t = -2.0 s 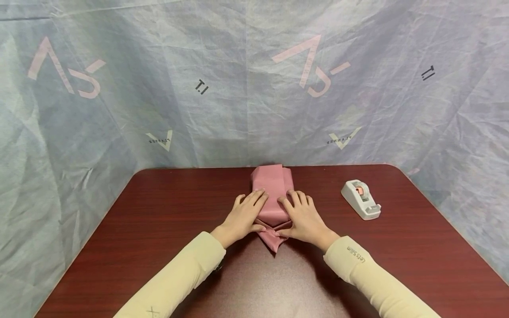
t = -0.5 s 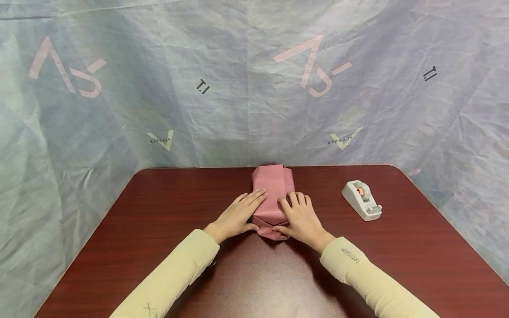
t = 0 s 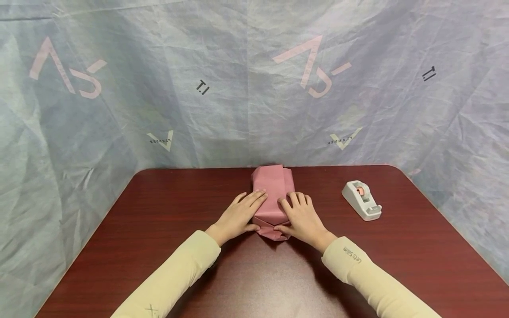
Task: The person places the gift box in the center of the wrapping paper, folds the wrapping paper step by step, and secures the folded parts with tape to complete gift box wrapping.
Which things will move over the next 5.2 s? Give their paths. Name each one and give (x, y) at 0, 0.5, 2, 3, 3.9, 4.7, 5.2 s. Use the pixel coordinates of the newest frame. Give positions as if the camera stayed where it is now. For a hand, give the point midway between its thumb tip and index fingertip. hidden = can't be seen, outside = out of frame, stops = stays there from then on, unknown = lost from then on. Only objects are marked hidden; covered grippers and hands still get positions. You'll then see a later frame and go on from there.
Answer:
right hand: (278, 215) (278, 215) (281, 222) (282, 223) (281, 218) (282, 218) (285, 224)

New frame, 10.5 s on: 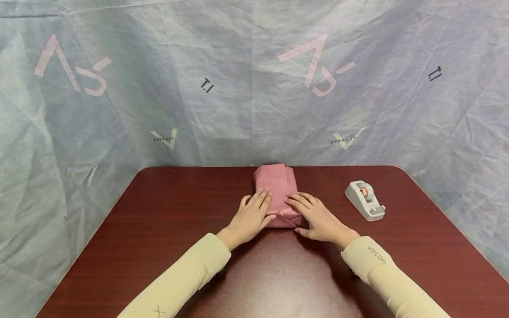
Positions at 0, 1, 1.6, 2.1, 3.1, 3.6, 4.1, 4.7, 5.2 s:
right hand: (291, 214) (284, 212) (281, 215) (281, 214) (279, 210) (283, 211) (317, 197) (374, 199) (381, 207)

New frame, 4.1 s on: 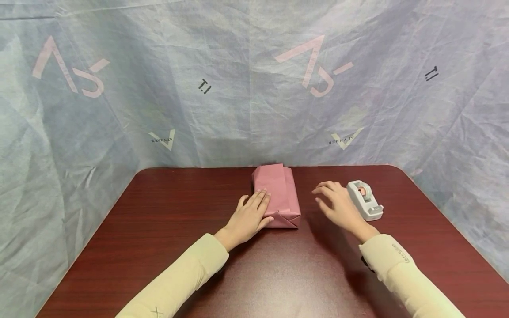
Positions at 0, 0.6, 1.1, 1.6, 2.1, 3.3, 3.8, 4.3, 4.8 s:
right hand: (315, 197) (372, 199) (379, 207) (377, 209) (377, 210) (379, 206) (382, 209) (382, 211) (385, 215)

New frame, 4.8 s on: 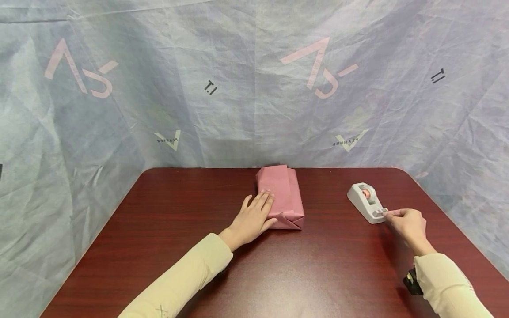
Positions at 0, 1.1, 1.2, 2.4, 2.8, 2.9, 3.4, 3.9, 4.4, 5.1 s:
piece of clear tape: (383, 213) (386, 215) (387, 215) (316, 204) (295, 211) (293, 211) (282, 213) stops
right hand: (389, 218) (392, 219) (393, 217) (317, 204) (298, 212) (296, 213) (285, 214) (283, 212) stops

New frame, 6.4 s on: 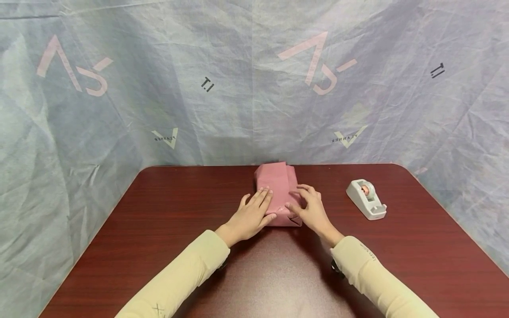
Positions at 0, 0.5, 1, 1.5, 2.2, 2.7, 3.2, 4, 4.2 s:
piece of clear tape: (281, 208) (281, 208) (280, 209) (280, 209) (280, 227) hidden hidden hidden hidden
left hand: (274, 204) (268, 193) (261, 192) (263, 190) (263, 192) (264, 199) (269, 192) stops
right hand: (289, 199) (293, 195) (296, 192) (293, 190) (296, 194) (293, 200) (294, 191) stops

